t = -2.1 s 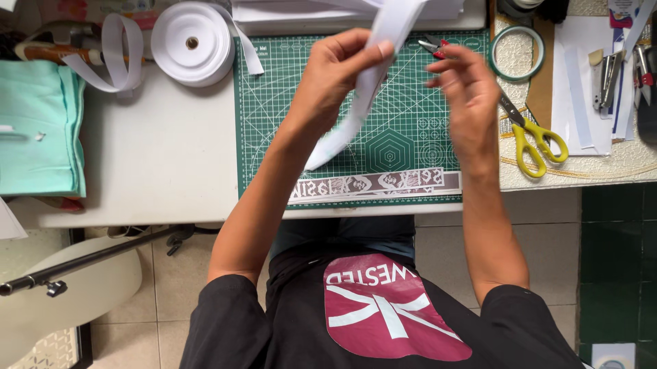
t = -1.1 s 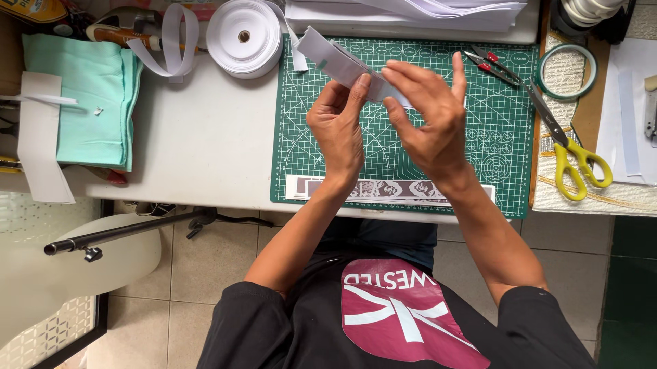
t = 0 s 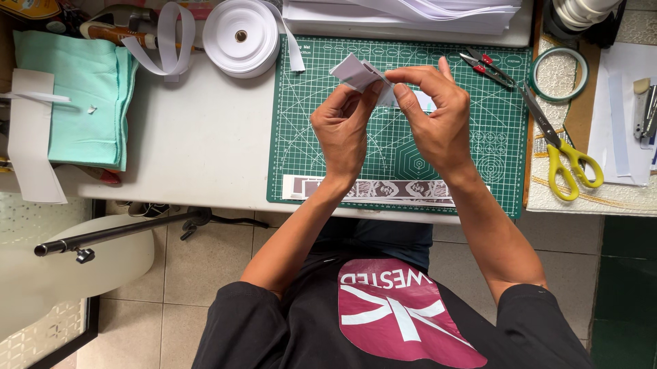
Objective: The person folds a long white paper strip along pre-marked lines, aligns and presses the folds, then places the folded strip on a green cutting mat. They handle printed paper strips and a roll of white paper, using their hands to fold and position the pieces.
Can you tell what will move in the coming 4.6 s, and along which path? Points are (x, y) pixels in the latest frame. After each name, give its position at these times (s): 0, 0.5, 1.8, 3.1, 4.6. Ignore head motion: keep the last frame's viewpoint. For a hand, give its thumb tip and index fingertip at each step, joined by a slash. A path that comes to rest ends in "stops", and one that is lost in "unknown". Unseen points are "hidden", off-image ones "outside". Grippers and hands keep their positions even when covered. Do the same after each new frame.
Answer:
white ribbon strip with green tape tabs: (372, 81) (374, 78) (353, 85) (347, 120) (340, 119)
left hand: (374, 91)/(377, 82) (379, 95)/(382, 84) (346, 77)/(361, 75) (315, 118)/(322, 118) (354, 129)/(344, 117)
right hand: (395, 85)/(388, 79) (391, 84)/(392, 82) (379, 118)/(377, 70) (400, 128)/(396, 117) (369, 137)/(372, 124)

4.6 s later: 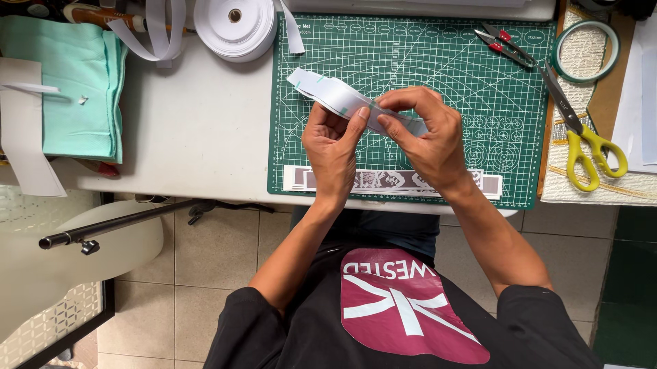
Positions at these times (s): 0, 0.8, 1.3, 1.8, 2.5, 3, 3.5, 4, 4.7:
white ribbon strip with green tape tabs: (347, 101) (344, 102) (345, 100) (349, 112) (338, 108) (341, 108) (346, 108) (368, 108) (225, 128)
left hand: (362, 113)/(351, 99) (365, 118)/(355, 105) (368, 118)/(360, 106) (342, 103)/(333, 90) (341, 108)/(345, 104) (330, 102)/(333, 99) (335, 103)/(337, 89) (267, 104)/(287, 85) (143, 166)/(151, 163)
right hand: (378, 121)/(382, 107) (382, 114)/(379, 109) (378, 114)/(379, 111) (396, 118)/(378, 104) (388, 124)/(381, 90) (402, 117)/(397, 80) (396, 133)/(393, 108) (459, 127)/(457, 123) (310, 92)/(307, 82)

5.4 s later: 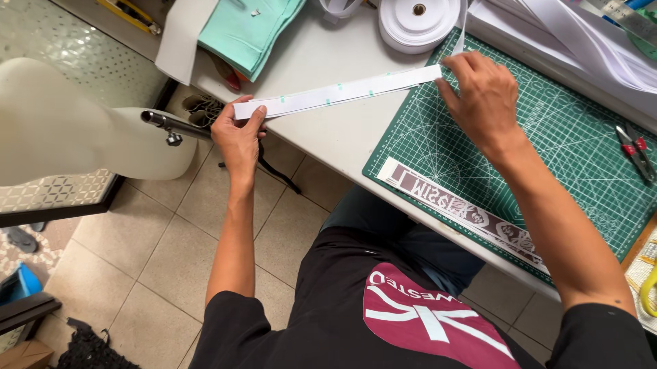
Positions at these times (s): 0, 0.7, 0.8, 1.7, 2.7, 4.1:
white ribbon strip with green tape tabs: (339, 92) (337, 83) (334, 80) (331, 77) (345, 77) (334, 94)
left hand: (261, 106)/(252, 96) (365, 130)/(342, 88) (361, 121)/(340, 85) (405, 108)/(378, 58) (342, 109)/(311, 86) (250, 116)/(253, 114)
right hand: (436, 81)/(447, 66) (410, 92)/(413, 68) (410, 90)/(411, 64) (406, 86)/(406, 64) (422, 88)/(419, 67) (437, 92)/(427, 73)

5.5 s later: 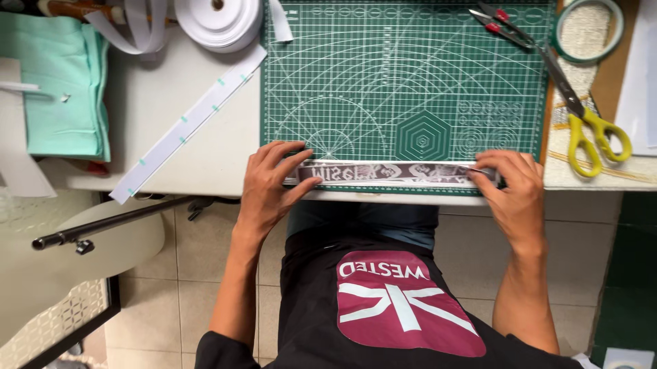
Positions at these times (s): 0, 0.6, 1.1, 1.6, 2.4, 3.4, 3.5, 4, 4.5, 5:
brown printed paper strip with white lettering: (391, 171) (409, 114) (385, 78) (397, 70) (402, 51) stops
left hand: (318, 180)/(310, 156) (311, 116)/(307, 111) (313, 96)/(297, 69) (359, 117)/(334, 81) (355, 100)/(333, 60) (354, 99)/(333, 60) (355, 99)/(333, 60) (356, 95)/(333, 54) (357, 98)/(334, 58) (358, 94)/(331, 53)
right hand: (470, 174)/(479, 168) (489, 113)/(501, 106) (471, 107)/(494, 71) (473, 106)/(490, 73) (492, 91)/(491, 61) (502, 86)/(494, 58) stops

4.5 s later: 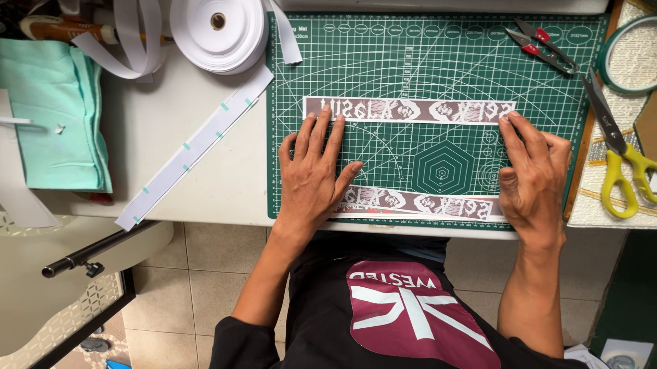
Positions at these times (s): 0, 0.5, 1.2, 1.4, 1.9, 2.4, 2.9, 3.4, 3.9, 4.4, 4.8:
left hand: (362, 163)/(340, 120) (364, 161)/(338, 119) (394, 164)/(356, 114) (403, 168)/(377, 120) (422, 201)/(372, 138) (415, 198)/(365, 147) (419, 192)/(377, 134) outside outside outside (290, 80)/(302, 80)
right hand: (502, 171)/(499, 124) (503, 171)/(501, 126) (511, 177)/(510, 129) (516, 181)/(514, 130) (522, 195)/(516, 140) (560, 212)/(536, 147) (575, 214)/(544, 145) (584, 212)/(551, 146) (596, 205)/(558, 137) (603, 202)/(561, 135) (605, 202)/(563, 133)

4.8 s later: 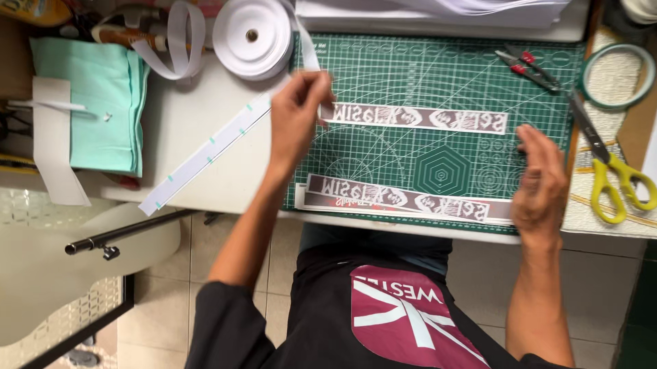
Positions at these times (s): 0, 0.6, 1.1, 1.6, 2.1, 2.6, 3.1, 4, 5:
plain white ribbon strip: hidden hidden hidden outside outside (391, 190) (409, 221) (412, 125) (410, 110)
left hand: (323, 81)/(330, 84) (293, 135)/(294, 121) (270, 123)/(256, 109) (270, 122)/(258, 109) (272, 127)/(258, 113) (359, 210)/(346, 153) (362, 224)/(368, 169) (298, 113)/(287, 91) (298, 93)/(283, 77)
right hand: (537, 169)/(517, 130) (429, 124)/(431, 104) (448, 34)/(459, 29) outside outside (424, 221)/(416, 206) (491, 229)/(486, 213) (533, 134)/(536, 128) (533, 117)/(534, 118)

